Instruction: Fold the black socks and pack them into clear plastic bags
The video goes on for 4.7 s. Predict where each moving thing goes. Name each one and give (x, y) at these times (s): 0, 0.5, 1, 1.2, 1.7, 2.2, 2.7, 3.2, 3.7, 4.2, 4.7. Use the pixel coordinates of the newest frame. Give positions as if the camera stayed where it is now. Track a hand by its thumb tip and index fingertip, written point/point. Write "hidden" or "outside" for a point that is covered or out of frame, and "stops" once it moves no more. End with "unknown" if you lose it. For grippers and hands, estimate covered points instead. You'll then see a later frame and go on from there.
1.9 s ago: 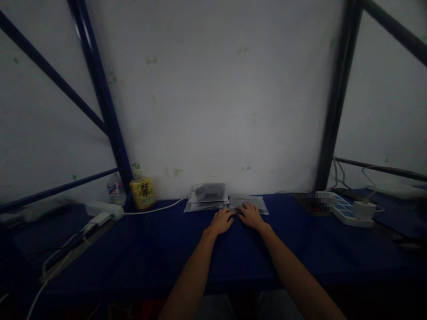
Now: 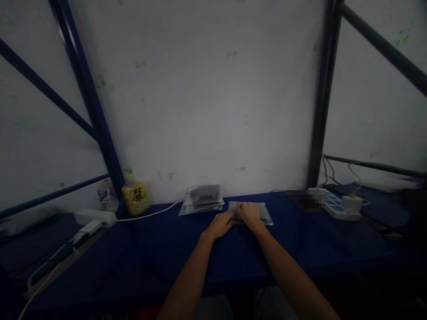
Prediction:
clear plastic bag: (251, 212) (251, 218) (248, 221) (249, 221) (240, 219) (240, 220) (237, 215) (229, 212) (239, 201) (243, 204) (243, 208)
left hand: (234, 223)/(238, 214) (246, 233)/(246, 216) (253, 232)/(250, 220) (254, 235)/(258, 225) (264, 237)/(257, 225) (264, 231)/(264, 233) (255, 226)/(255, 224) (245, 212)/(245, 212) (229, 204)/(229, 203) (233, 210)/(232, 208) (234, 209)/(235, 208)
right hand: (239, 204)/(242, 209) (241, 210)/(242, 209) (251, 212)/(246, 210) (251, 213)/(246, 211) (246, 214)/(243, 213) (245, 215)/(243, 213) (248, 217)/(242, 212) (247, 214)/(244, 213) (260, 200)/(257, 199) (262, 200)/(260, 198) (248, 217)/(242, 215)

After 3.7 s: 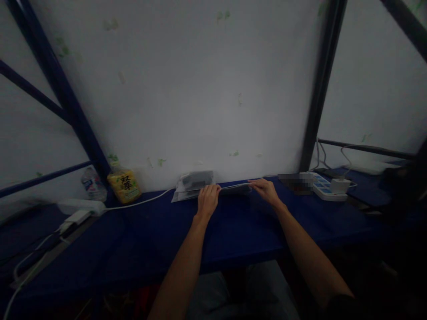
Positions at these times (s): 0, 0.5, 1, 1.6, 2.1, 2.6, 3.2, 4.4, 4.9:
clear plastic bag: (230, 187) (234, 189) (233, 194) (234, 194) (233, 195) (236, 192) (232, 187) stops
black garment: hidden hidden (231, 200) (234, 203) (239, 207) (242, 227) (233, 232) (224, 232) (227, 233)
left hand: (220, 190)/(220, 189) (224, 195)/(223, 194) (225, 195)/(227, 194) (230, 197)/(229, 197) (233, 203)/(232, 199) (235, 198)/(235, 195) (230, 198)/(233, 196) (209, 264)/(214, 236) (195, 252)/(203, 245)
right hand: (251, 185)/(248, 184) (253, 185)/(251, 183) (239, 201)/(233, 200) (241, 206)/(230, 196) (247, 208)/(242, 212) (248, 216)/(249, 230) (224, 222)/(227, 227) (243, 229)/(241, 221) (256, 240)/(245, 231)

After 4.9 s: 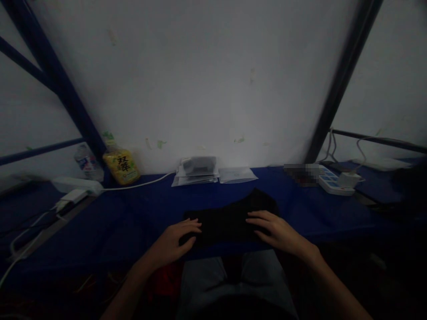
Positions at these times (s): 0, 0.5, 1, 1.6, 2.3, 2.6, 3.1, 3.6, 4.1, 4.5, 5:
black garment: (228, 221) (224, 220) (223, 221) (219, 220) stops
left hand: (195, 238)/(203, 232) (190, 191)/(191, 188) (211, 223)/(210, 205) (212, 165)/(210, 160) (201, 179)/(203, 171) (201, 176)/(204, 171) (211, 178)/(213, 171) (212, 177)/(213, 175) (208, 176)/(209, 175) (211, 178)/(214, 174) (208, 175)/(208, 173)
right hand: (259, 230)/(248, 220) (244, 191)/(239, 190) (225, 219)/(221, 203) (211, 175)/(213, 175) (221, 181)/(218, 169) (219, 177)/(215, 170) (218, 175)/(217, 175) (217, 177)/(215, 176) (218, 174)/(217, 176) (217, 176)/(216, 177) (220, 173)/(220, 176)

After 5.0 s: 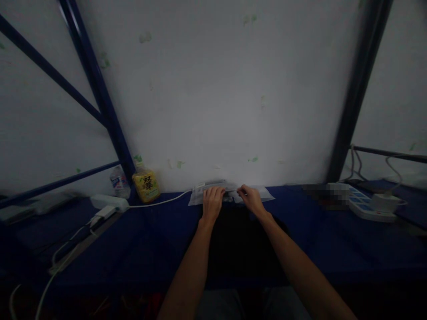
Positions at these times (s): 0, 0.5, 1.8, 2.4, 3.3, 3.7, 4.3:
clear plastic bag: (220, 188) (227, 187) (242, 195) (253, 195) stops
black garment: hidden hidden (247, 188) (270, 175) (205, 202) (206, 247) (219, 244)
left hand: (225, 193)/(225, 191) (214, 190)/(214, 188) (235, 190)/(240, 183) (246, 193)/(248, 193) unknown
right hand: (238, 191)/(237, 194) (251, 185)/(251, 187) (253, 189)/(247, 184) (284, 169)/(280, 167) (230, 205)/(216, 204) (223, 249)/(210, 248) (236, 223)/(243, 235)

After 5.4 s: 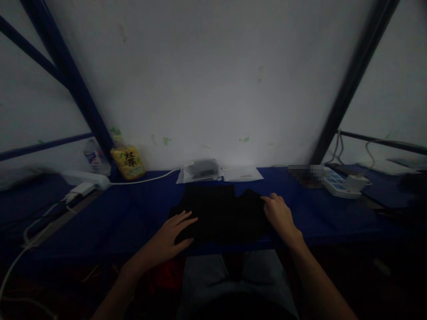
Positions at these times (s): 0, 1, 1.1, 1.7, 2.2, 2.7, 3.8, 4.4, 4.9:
black garment: (222, 219) (216, 213) (216, 210) (216, 214) (217, 218) (221, 225) (223, 219) stops
left hand: (191, 240)/(198, 220) (187, 190)/(188, 188) (192, 184)/(195, 178) (178, 218)/(181, 216) (171, 224)/(181, 218) (194, 260)/(194, 248) (212, 177)/(213, 176) (205, 178)/(209, 171) (210, 176)/(213, 170)
right hand: (265, 202)/(258, 197) (233, 189)/(226, 188) (235, 179)/(228, 176) (233, 226)/(226, 207) (257, 222)/(253, 224) (257, 201)/(254, 199) (216, 182)/(218, 182) (221, 181)/(221, 179) (226, 176)/(223, 174)

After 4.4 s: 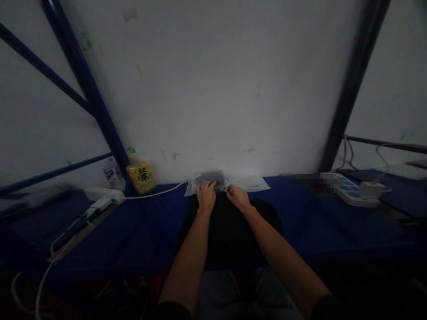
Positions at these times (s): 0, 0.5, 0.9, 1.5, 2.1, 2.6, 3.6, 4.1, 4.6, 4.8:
clear plastic bag: (211, 180) (213, 182) (212, 183) (227, 182) (230, 186) (230, 183) (239, 186) (250, 186) stops
black garment: hidden hidden hidden hidden (231, 187) (236, 191) (253, 183) (209, 196) (200, 241) (207, 232)
left hand: (212, 190)/(216, 182) (217, 188)/(220, 182) (227, 188)/(227, 187) (215, 184)/(215, 183) (225, 185)/(226, 183) (230, 188)/(232, 184) (238, 185)/(239, 187) (208, 191)/(222, 200) unknown
right hand: (229, 192)/(228, 190) (233, 186)/(230, 185) (233, 186)/(231, 186) (251, 179)/(250, 180) (240, 183)/(236, 183) (240, 193)/(233, 186) (262, 171)/(258, 172) (231, 190)/(221, 192) (200, 235)/(193, 234) (215, 218)/(207, 217)

